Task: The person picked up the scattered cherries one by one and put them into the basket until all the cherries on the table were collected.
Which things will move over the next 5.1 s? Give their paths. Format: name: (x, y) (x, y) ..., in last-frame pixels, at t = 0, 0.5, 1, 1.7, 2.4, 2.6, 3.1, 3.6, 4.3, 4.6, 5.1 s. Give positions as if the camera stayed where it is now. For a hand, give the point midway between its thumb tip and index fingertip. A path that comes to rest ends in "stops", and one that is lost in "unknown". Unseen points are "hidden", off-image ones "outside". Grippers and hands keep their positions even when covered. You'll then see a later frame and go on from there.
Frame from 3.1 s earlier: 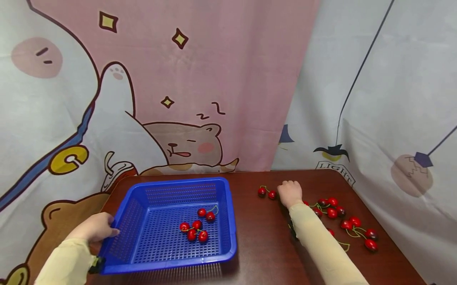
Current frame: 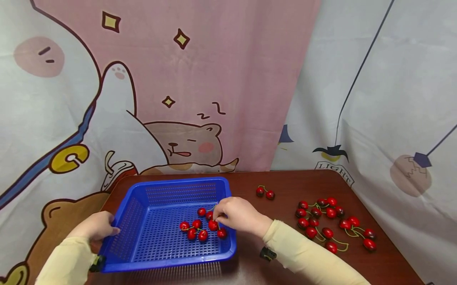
pair of red cherries: (218, 229) (211, 237) stops
right hand: (218, 222) (217, 221) (217, 218) (239, 197) (281, 192) (288, 195) (285, 192) (272, 187) (268, 185) stops

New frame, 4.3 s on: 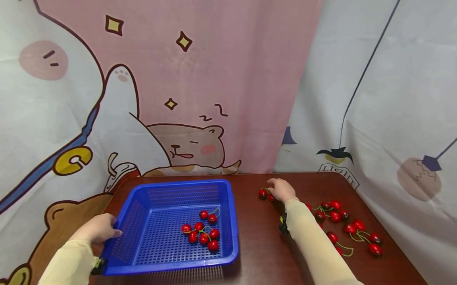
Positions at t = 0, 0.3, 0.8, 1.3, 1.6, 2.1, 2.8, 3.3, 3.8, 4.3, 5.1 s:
pair of red cherries: (267, 195) (267, 195) (266, 194) (268, 196) (272, 199) (270, 193) (245, 175) (216, 177) (200, 191) (196, 201) (194, 214)
right hand: (271, 187) (269, 186) (268, 188) (271, 192) (275, 194) (274, 186) (247, 167) (218, 168) (202, 181) (198, 193) (198, 199)

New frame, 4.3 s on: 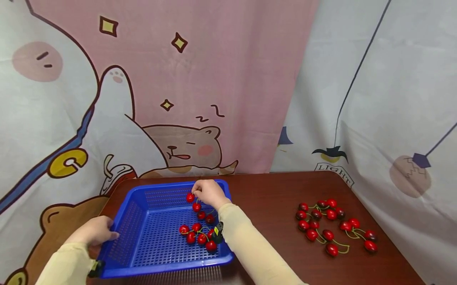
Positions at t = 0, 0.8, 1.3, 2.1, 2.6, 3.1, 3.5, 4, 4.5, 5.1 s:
pair of red cherries: (193, 202) (191, 214) (184, 213) stops
right hand: (195, 194) (195, 200) (192, 198) (200, 172) (223, 171) (257, 191) (291, 203) (326, 220) (341, 236) (345, 245)

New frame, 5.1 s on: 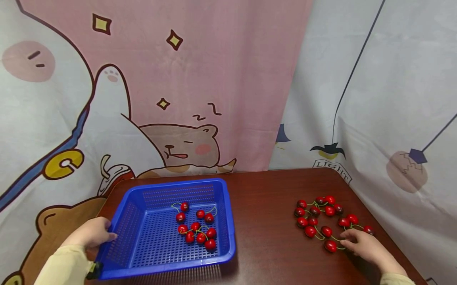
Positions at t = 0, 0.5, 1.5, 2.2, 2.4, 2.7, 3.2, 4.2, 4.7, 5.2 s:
pair of red cherries: (330, 239) (330, 239) (310, 215) (251, 188) (235, 188) (213, 189) (191, 195) (177, 227) (178, 238) (177, 241)
right hand: (343, 241) (344, 245) (324, 216) (265, 188) (249, 187) (225, 188) (202, 192) (185, 220) (185, 231) (182, 226)

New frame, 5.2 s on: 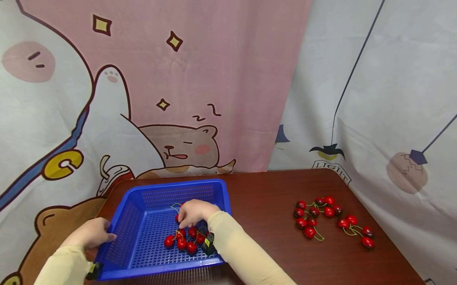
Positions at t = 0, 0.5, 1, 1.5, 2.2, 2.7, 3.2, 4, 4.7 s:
right hand: (181, 227) (174, 213) (180, 198) (211, 190) (255, 203) (294, 211) (317, 223) (325, 236) (325, 237)

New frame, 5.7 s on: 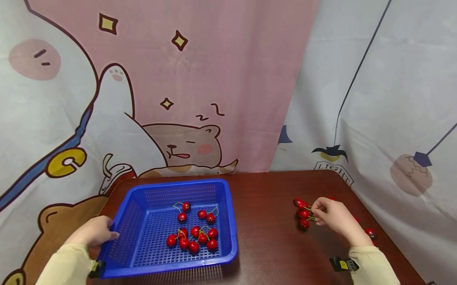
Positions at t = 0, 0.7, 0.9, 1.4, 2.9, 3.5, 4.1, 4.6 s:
pair of red cherries: (302, 209) (256, 189) (241, 188) (210, 191) (197, 219) (199, 223) stops
right hand: (317, 214) (271, 194) (255, 191) (223, 192) (203, 212) (202, 219) (196, 206) (203, 196)

